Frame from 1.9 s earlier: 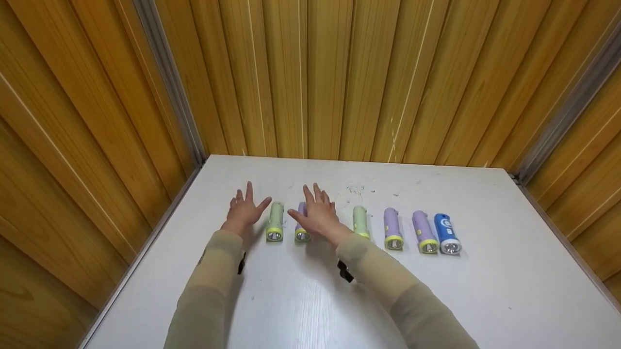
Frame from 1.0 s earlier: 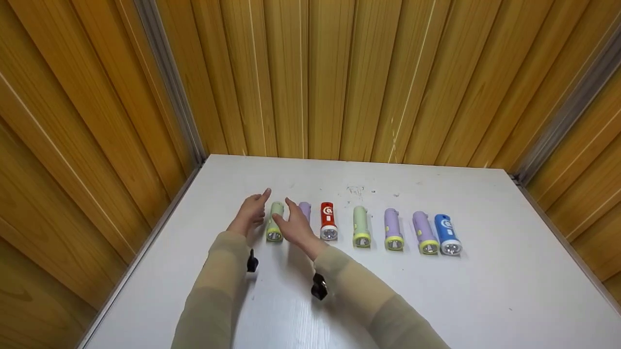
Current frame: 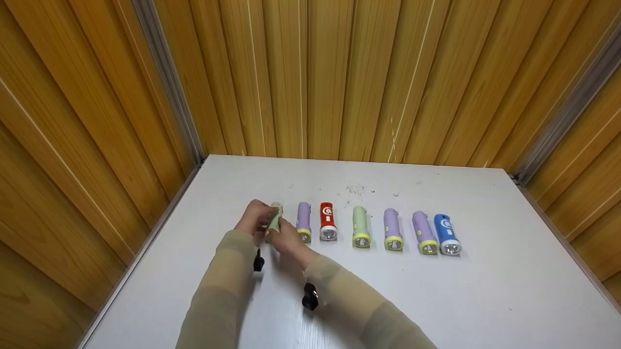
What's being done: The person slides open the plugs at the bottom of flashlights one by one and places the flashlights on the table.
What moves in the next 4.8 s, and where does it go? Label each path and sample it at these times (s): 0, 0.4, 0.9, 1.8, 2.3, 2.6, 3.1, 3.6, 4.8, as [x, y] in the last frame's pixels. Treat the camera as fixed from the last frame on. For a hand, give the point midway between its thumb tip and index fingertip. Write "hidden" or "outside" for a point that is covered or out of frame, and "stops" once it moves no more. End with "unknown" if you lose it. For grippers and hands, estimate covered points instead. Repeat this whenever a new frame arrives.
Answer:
light green flashlight with yellow rim: [274, 221] [272, 221] [272, 222] [283, 215] [297, 215] [307, 217] [324, 220] [336, 225] [349, 236]
left hand: [279, 213] [278, 217] [275, 214] [288, 204] [301, 203] [311, 204] [328, 208] [341, 213] [353, 223]
right hand: [277, 227] [279, 229] [279, 228] [292, 215] [306, 213] [316, 215] [332, 218] [345, 222] [356, 232]

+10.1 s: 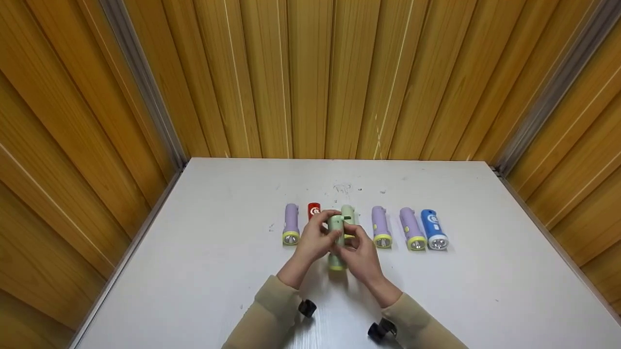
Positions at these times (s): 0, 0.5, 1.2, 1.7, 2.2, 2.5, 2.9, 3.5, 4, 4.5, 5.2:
light green flashlight with yellow rim: [337, 242] [337, 242] [338, 239] [342, 235] [340, 236] [337, 233] [330, 228] [328, 229] [326, 230] [318, 226] [298, 217]
left hand: [346, 226] [347, 225] [344, 220] [348, 224] [346, 224] [343, 222] [334, 218] [333, 218] [331, 218] [323, 213] [302, 206]
right hand: [340, 238] [340, 237] [345, 233] [350, 231] [347, 231] [346, 231] [342, 233] [341, 235] [338, 235] [330, 231] [310, 222]

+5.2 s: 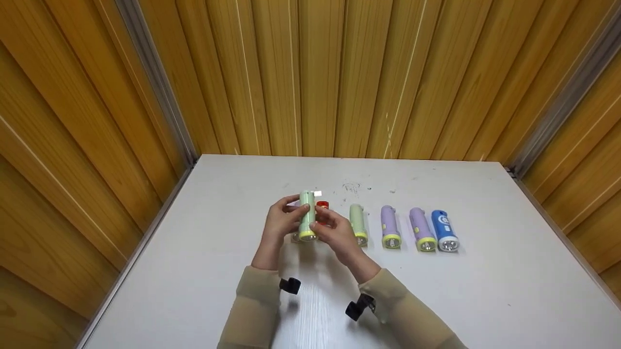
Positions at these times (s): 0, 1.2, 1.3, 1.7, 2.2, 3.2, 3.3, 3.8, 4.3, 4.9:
light green flashlight with yellow rim: [307, 215] [279, 208] [276, 208] [270, 210] [266, 216] [267, 222] stops
left hand: [310, 204] [281, 205] [279, 205] [272, 208] [267, 214] stops
right hand: [318, 220] [288, 212] [286, 213] [279, 216] [277, 226] [277, 234] [276, 234] [276, 234] [278, 230] [289, 219]

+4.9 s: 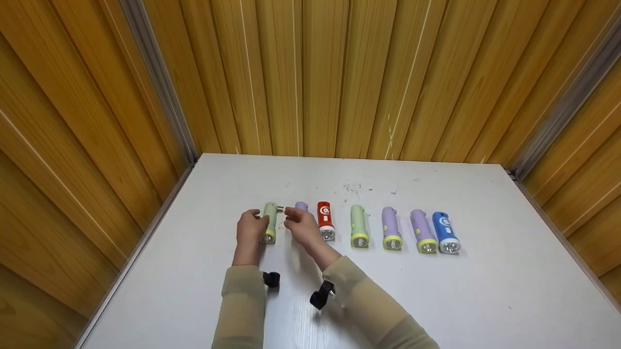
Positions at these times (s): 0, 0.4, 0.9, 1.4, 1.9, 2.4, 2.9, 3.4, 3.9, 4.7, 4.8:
purple flashlight with yellow rim: [301, 220] [301, 220] [300, 220] [300, 221] [301, 220] [300, 218] [307, 209] [327, 213] [340, 215] [348, 222] [349, 222]
left hand: [267, 217] [275, 202] [298, 214] [300, 219] [303, 221] [302, 221] [311, 212] [331, 215] [344, 221] [353, 228] [354, 228]
right hand: [290, 219] [302, 216] [307, 222] [307, 227] [306, 228] [307, 229] [318, 217] [338, 213] [351, 214] [357, 218] [358, 219]

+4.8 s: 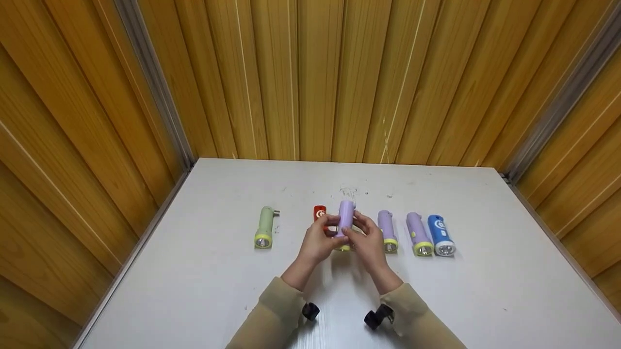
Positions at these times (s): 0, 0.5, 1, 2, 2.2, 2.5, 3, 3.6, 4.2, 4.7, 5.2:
purple flashlight with yellow rim: [344, 226] [344, 227] [342, 228] [333, 234] stops
left hand: [350, 232] [349, 232] [344, 227] [340, 222] [340, 222] stops
right hand: [354, 222] [353, 224] [351, 225] [341, 231] stops

